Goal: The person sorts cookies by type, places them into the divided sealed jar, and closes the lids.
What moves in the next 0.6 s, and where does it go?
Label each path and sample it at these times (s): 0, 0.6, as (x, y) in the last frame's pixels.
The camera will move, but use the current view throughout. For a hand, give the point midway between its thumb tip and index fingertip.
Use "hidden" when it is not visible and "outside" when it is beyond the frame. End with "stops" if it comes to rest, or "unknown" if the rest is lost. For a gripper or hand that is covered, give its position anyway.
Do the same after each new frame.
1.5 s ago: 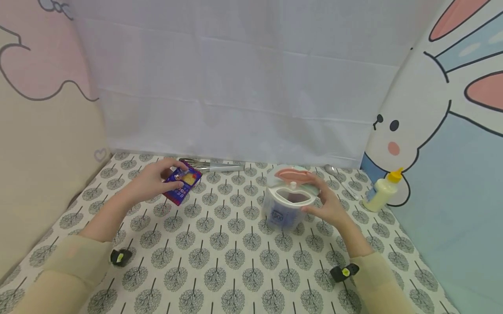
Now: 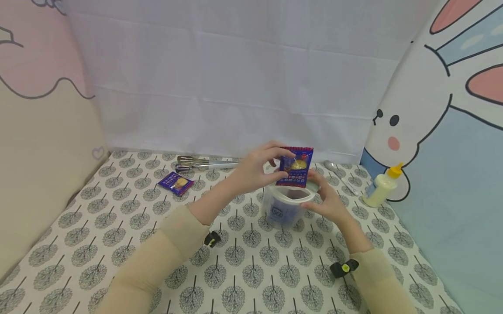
purple cookie packet: (295, 167) (298, 185)
left hand: (289, 166) (291, 197)

